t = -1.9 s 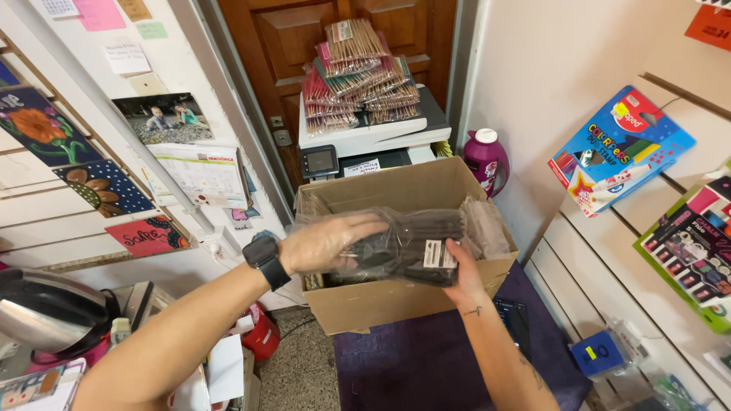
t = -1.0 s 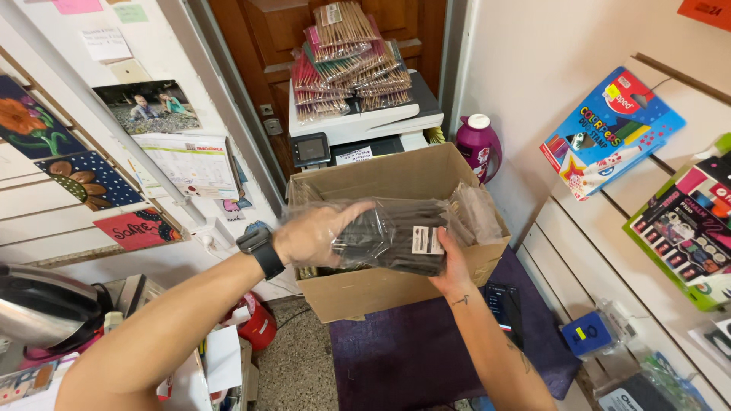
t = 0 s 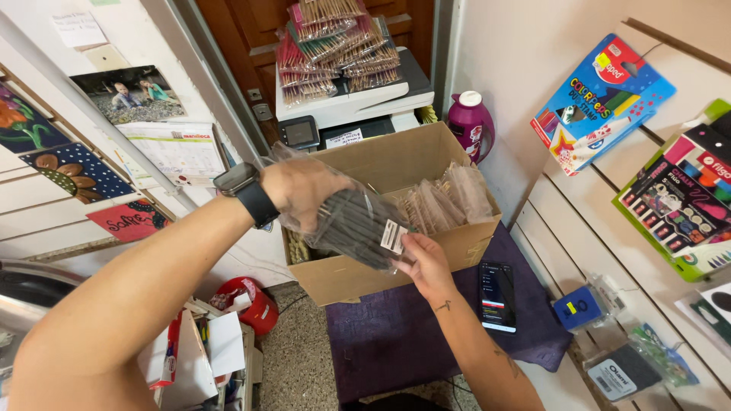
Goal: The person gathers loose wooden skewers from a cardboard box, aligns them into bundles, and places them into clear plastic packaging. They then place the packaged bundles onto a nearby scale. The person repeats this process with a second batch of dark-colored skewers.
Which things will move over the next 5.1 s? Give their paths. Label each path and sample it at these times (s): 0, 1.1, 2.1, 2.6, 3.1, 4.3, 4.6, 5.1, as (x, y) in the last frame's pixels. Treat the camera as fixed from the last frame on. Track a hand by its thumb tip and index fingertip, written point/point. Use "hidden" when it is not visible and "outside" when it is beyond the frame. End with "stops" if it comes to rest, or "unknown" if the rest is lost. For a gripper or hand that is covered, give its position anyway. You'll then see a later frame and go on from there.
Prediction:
clear plastic bag with label: (343, 217) (404, 289) (463, 279) (507, 251) (456, 195) (371, 159) (330, 134) (348, 159)
large bunch of dark skewers: (356, 226) (400, 290) (395, 308) (391, 322) (384, 321) stops
left hand: (308, 238)/(354, 199) (344, 327)/(376, 270) (357, 341)/(369, 299) (360, 341)/(363, 300) (371, 361)/(398, 365) (352, 133)/(344, 140) (325, 124)/(317, 135) (339, 150)/(335, 152)
right hand: (400, 233)/(400, 235) (471, 263)/(469, 267) (527, 242)/(531, 243) (617, 233)/(619, 235) (526, 180)/(532, 182) (388, 148)/(386, 142) (471, 166)/(468, 159) (462, 303)/(512, 279)

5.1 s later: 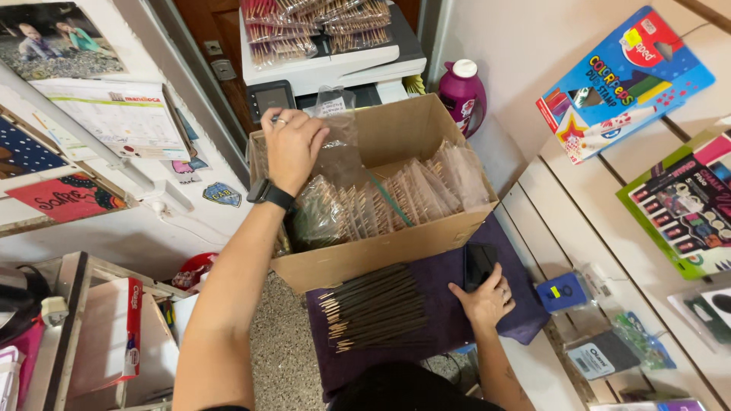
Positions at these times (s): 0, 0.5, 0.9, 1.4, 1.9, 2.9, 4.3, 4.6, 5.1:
clear plastic bag with label: (337, 137) (362, 136) stops
left hand: (329, 128)/(323, 130) (338, 147)/(332, 135) (336, 160)/(334, 155) (319, 186)/(322, 182) (310, 193)/(311, 190) (310, 220)/(312, 217) stops
right hand: (450, 287)/(501, 264) (459, 288)/(506, 265) (506, 289)/(508, 278) (474, 290)/(511, 272) (461, 286)/(509, 260) (505, 263)/(496, 256) (523, 289)/(504, 290) (517, 291)/(500, 287) (490, 288)/(479, 278)

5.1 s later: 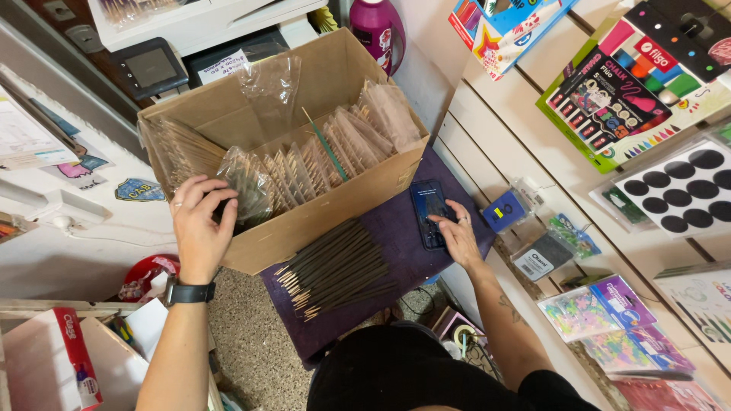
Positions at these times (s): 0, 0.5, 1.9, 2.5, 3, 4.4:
left hand: (234, 200)/(236, 196) (234, 200)/(236, 197) (231, 196)/(233, 193) (339, 303)/(322, 257) (329, 277)/(326, 258) (313, 205)/(300, 197)
right hand: (441, 222)/(429, 214) (449, 231)/(436, 232) (443, 230)/(439, 216) (364, 296)/(353, 266) (362, 293)/(356, 279) (309, 218)/(304, 214)

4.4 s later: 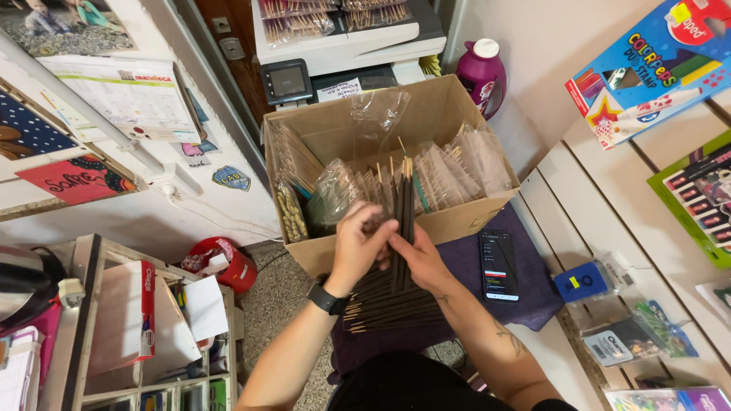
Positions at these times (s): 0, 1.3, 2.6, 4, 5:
small bundle of dark skewers: (402, 223) (401, 205) (390, 184) (409, 190) (372, 196)
left hand: (399, 226)/(388, 216) (384, 205)/(375, 197) (404, 195)/(390, 179) (430, 195)/(410, 171) (380, 186)/(377, 175)
right hand: (388, 237)/(383, 232) (393, 214)/(387, 208) (398, 195)/(387, 191) (427, 194)/(421, 184) (377, 215)/(375, 181)

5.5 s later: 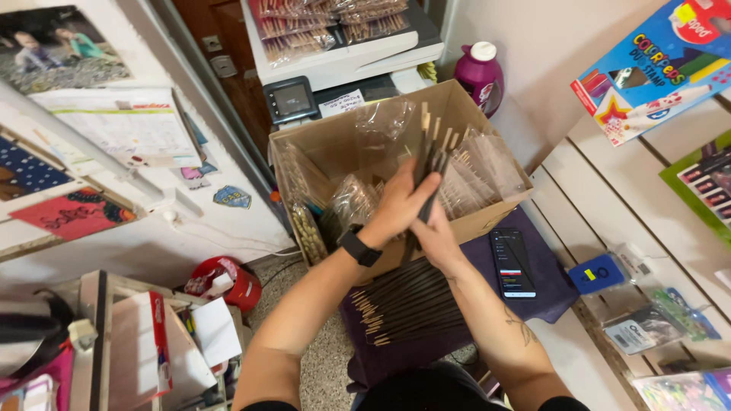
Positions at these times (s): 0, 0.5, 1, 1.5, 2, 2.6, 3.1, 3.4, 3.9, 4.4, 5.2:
clear plastic bag with label: (384, 126) (390, 123) (388, 131) (392, 133) (393, 120) (386, 129) (371, 134) (383, 126) (390, 120) stops
small bundle of dark skewers: (427, 183) (512, 138) (460, 29) (396, 22) (390, 144) (387, 149) (377, 155) (383, 150) stops
left hand: (449, 173)/(437, 169) (369, 110)/(376, 100) (378, 129)/(377, 128) (385, 122)/(384, 121) (386, 108)/(387, 107) (359, 113)/(352, 112) (342, 119)/(341, 109) (355, 119)/(358, 100) (366, 276)/(367, 268) (388, 295)/(389, 290) (408, 285)/(410, 280)
right hand: (401, 210)/(405, 180) (486, 147)/(491, 142) (439, 47)/(444, 50) (375, 44)/(389, 40) (378, 55)/(386, 43) (403, 98)/(408, 94) (395, 102)/(394, 97) (406, 101)/(394, 87) (420, 300)/(398, 277) (415, 297)/(391, 276) (413, 289)/(397, 278)

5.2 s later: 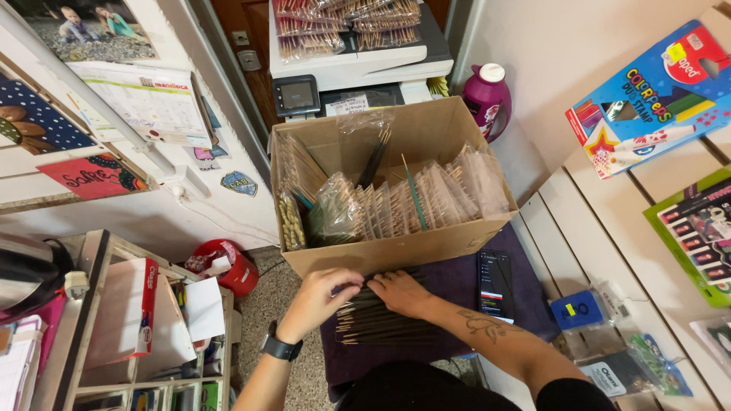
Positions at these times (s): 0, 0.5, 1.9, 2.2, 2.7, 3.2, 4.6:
small bundle of dark skewers: hidden (424, 135) (402, 137) (406, 136) (402, 134) (412, 134) (434, 126)
left hand: (360, 288)/(364, 283) (359, 163)/(360, 143) (386, 149)/(378, 142) (335, 133)/(341, 140) (398, 165)/(386, 148) (356, 139)/(351, 140) (409, 172)/(396, 154)
right hand: (383, 297)/(369, 284) (402, 154)/(411, 128) (384, 137)/(390, 130) (388, 137)/(396, 131) (385, 137)/(394, 130) (393, 135)/(398, 121) (414, 133)/(422, 124)

